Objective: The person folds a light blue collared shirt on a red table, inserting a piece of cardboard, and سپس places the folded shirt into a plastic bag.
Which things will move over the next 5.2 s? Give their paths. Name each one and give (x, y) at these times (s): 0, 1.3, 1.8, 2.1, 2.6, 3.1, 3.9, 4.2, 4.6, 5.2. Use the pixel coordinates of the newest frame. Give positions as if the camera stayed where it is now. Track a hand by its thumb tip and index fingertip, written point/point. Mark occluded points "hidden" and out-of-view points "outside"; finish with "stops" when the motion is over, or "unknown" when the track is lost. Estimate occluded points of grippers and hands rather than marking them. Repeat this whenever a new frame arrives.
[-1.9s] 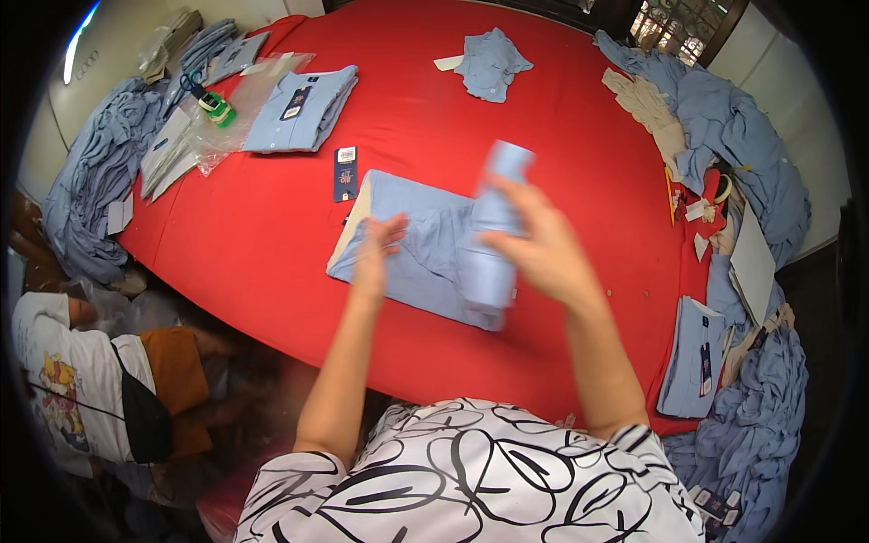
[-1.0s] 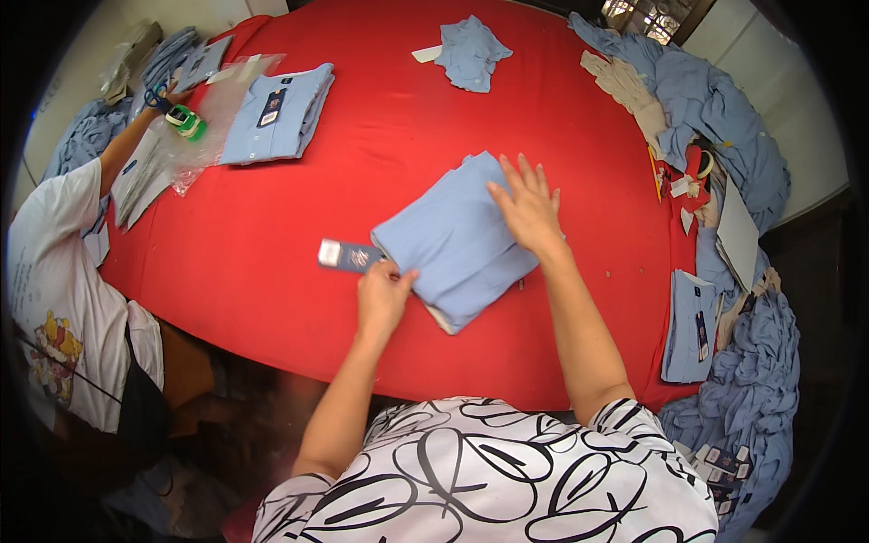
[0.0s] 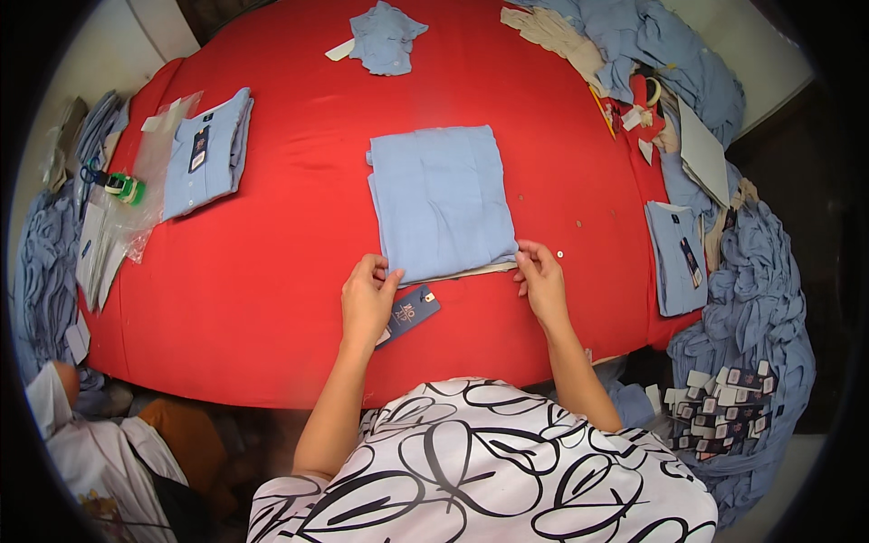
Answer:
light blue shirt: (441, 204) (440, 205) (447, 227) (442, 242) (437, 238) (447, 231) (285, 132) (286, 111) (284, 120) (284, 120)
light blue shirt: (384, 38) (384, 38) (384, 38) (384, 38) (384, 38) (384, 38) (374, 29) (415, 88) (484, 233) (425, 284)
white paper slip: (339, 50) (339, 50) (339, 50) (339, 50) (339, 50) (339, 50) (339, 50) (357, 80) (410, 194) (609, 291)
left hand: (397, 272)/(385, 271) (400, 265)/(396, 249) (361, 136)/(358, 138) (382, 171)/(379, 165) (379, 262)/(359, 274) (387, 178)/(388, 185) (237, 96)/(228, 92) (312, 108)/(304, 89) (438, 232)/(446, 219) (359, 391)/(349, 385)
right hand: (518, 254)/(519, 245) (511, 263)/(506, 239) (513, 135)/(505, 120) (484, 164)/(485, 162) (450, 229)/(457, 211) (491, 163)/(500, 161) (363, 61)/(363, 51) (454, 123)/(455, 115) (525, 233)/(520, 220) (607, 270)/(608, 270)

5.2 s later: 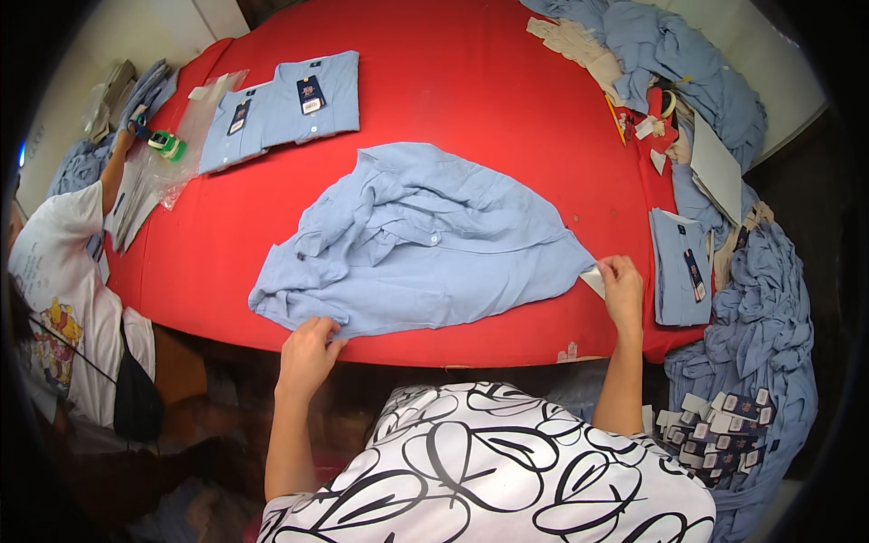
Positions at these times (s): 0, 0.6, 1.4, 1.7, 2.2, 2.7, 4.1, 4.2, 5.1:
light blue shirt: (414, 244) (397, 252) (414, 246) (416, 243) (396, 255) (303, 317) (476, 167) (472, 179) (428, 197)
white paper slip: (595, 281) (589, 311) (589, 311) (589, 311) (589, 311) (589, 311) hidden hidden hidden
left hand: (343, 342)/(334, 334) (488, 329)/(490, 298) (408, 218)/(411, 226) (355, 233)/(366, 244) (395, 371)/(384, 354) (233, 320)/(198, 309) (264, 19)/(278, 24) (265, 63)/(263, 68) (414, 322)/(407, 296)
right hand: (600, 266)/(602, 267) (507, 319)/(522, 316) (484, 267)/(487, 237) (484, 265)/(487, 236) (511, 282)/(516, 274) (459, 271)/(445, 266) (420, 405)/(410, 361) (370, 339)/(353, 304) (569, 219)/(569, 209)

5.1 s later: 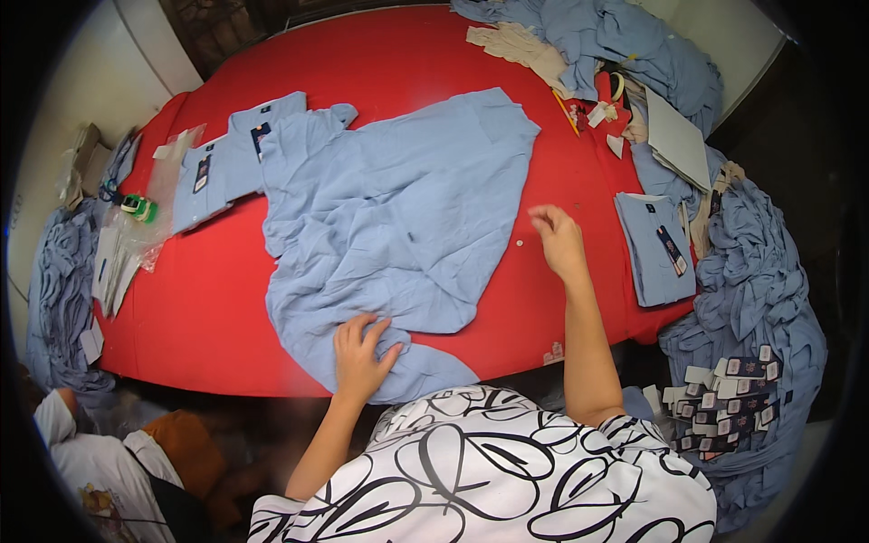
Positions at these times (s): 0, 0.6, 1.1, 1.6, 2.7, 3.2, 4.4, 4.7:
light blue shirt: (394, 224) (407, 212) (390, 221) (394, 237) (414, 260) (419, 245) (448, 262) (423, 272)
left hand: (398, 348)/(386, 324) (395, 352)/(385, 329) (363, 373)/(335, 368) (295, 398)/(285, 400) (276, 232)/(271, 235) (284, 205)/(275, 203) (301, 387)/(277, 377) (277, 384)/(268, 376)
right hand: (534, 223)/(533, 213) (568, 179)/(567, 178) (481, 129)/(479, 127) (577, 211)/(578, 207) (530, 192)/(532, 173) (507, 138)/(520, 122) (601, 342)/(616, 338) (615, 351)/(622, 347)

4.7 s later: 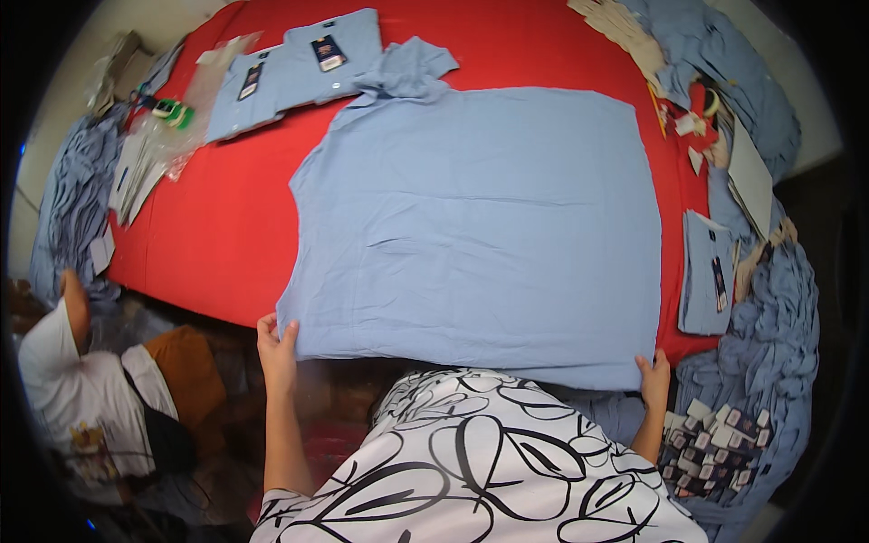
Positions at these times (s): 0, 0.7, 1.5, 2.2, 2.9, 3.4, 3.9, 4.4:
light blue shirt: (475, 231) (511, 215) (488, 221) (475, 213) (453, 208) (465, 197) (449, 236) (467, 249)
cardboard sheet: (751, 178) (751, 178) (745, 149) (346, 223) (334, 228) (314, 229) (298, 230) (296, 224)
left hand: (295, 324)/(286, 313) (363, 133)/(347, 109) (312, 276)/(285, 259) (287, 280)/(281, 276) (338, 240)/(317, 220) unknown
right hand: (639, 359)/(646, 357) (615, 179)/(635, 164) (761, 149)/(759, 142) (407, 162)/(401, 158) (407, 164)/(399, 159) (417, 87)/(413, 72) (351, 219)/(337, 190) (592, 159)/(587, 139)

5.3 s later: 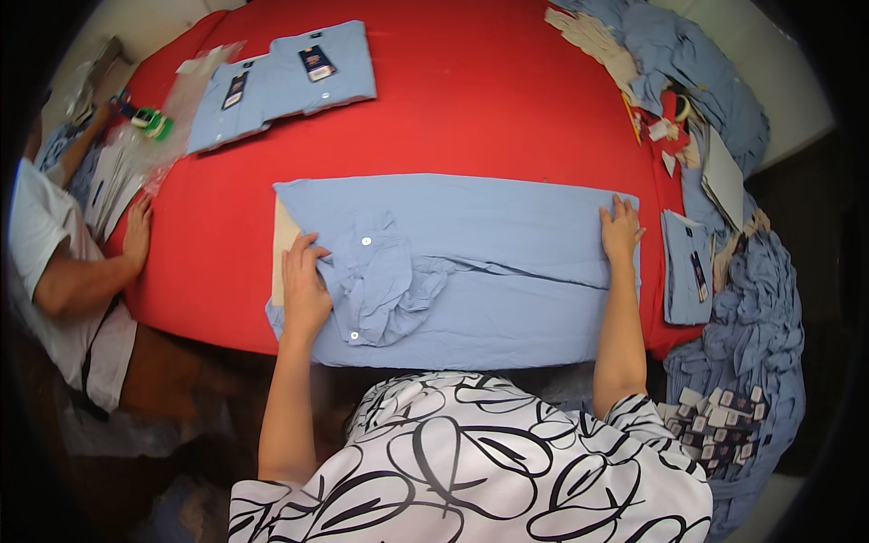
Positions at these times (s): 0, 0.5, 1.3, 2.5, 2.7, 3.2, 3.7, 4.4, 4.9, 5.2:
light blue shirt: (455, 269) (445, 281) (457, 272) (459, 264) (456, 249) (454, 241) (469, 236) (456, 241) (416, 234) (416, 227)
left hand: (314, 274)/(323, 254) (321, 272)/(329, 251) (354, 278)/(331, 243) (296, 238)/(321, 259) (299, 237)/(308, 242) (310, 240)/(307, 227) (301, 226)/(299, 214) (305, 220)/(297, 209) (313, 220)/(306, 206) (318, 225)/(308, 212)
right hand: (607, 211)/(618, 198) (420, 253)/(397, 244) (543, 227)/(541, 202) (395, 359)/(405, 367) (468, 198)/(440, 195) (575, 334)/(582, 324) (628, 200)/(639, 195) (610, 229)/(631, 212) (395, 85)/(376, 68) (422, 71)/(406, 63)

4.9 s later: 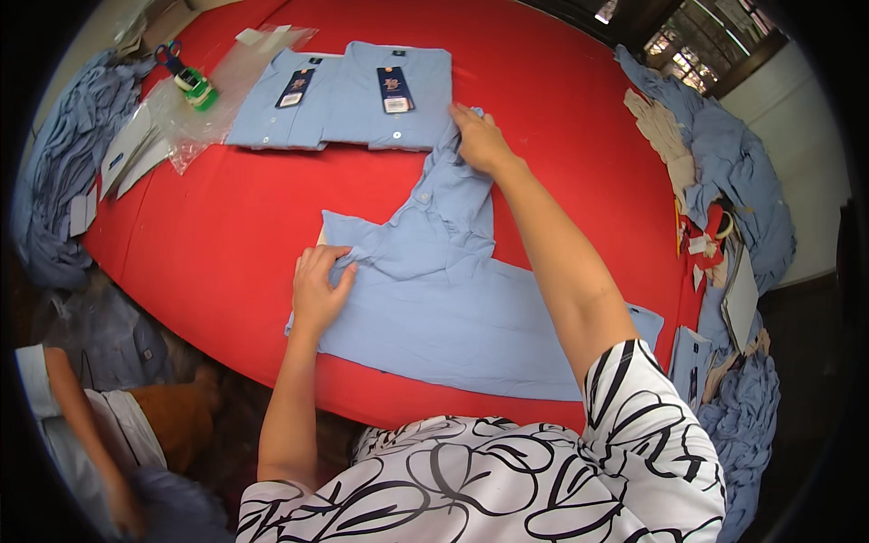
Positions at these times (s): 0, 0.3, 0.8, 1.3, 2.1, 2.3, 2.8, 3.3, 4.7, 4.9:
light blue shirt: (455, 312) (461, 312) (493, 324) (494, 331) (489, 324) (501, 326) (500, 328) (491, 330) (459, 315) (466, 321)
left hand: (352, 267)/(347, 250) (355, 273)/(348, 258) (333, 276)/(339, 272) (326, 275)/(337, 276) (321, 267)/(332, 268) (322, 268)/(333, 269) (322, 270)/(332, 271) (323, 270)/(334, 270) (327, 269)/(341, 267) (346, 264)/(357, 256)
right hand: (468, 139)/(453, 113) (508, 143)/(493, 129) (575, 376)/(576, 360) (627, 354)/(641, 348) (634, 350)/(655, 338) (618, 332)/(635, 314) (632, 353)/(648, 358) (596, 347)/(611, 330) (534, 339)/(544, 318) (587, 340)/(598, 334)

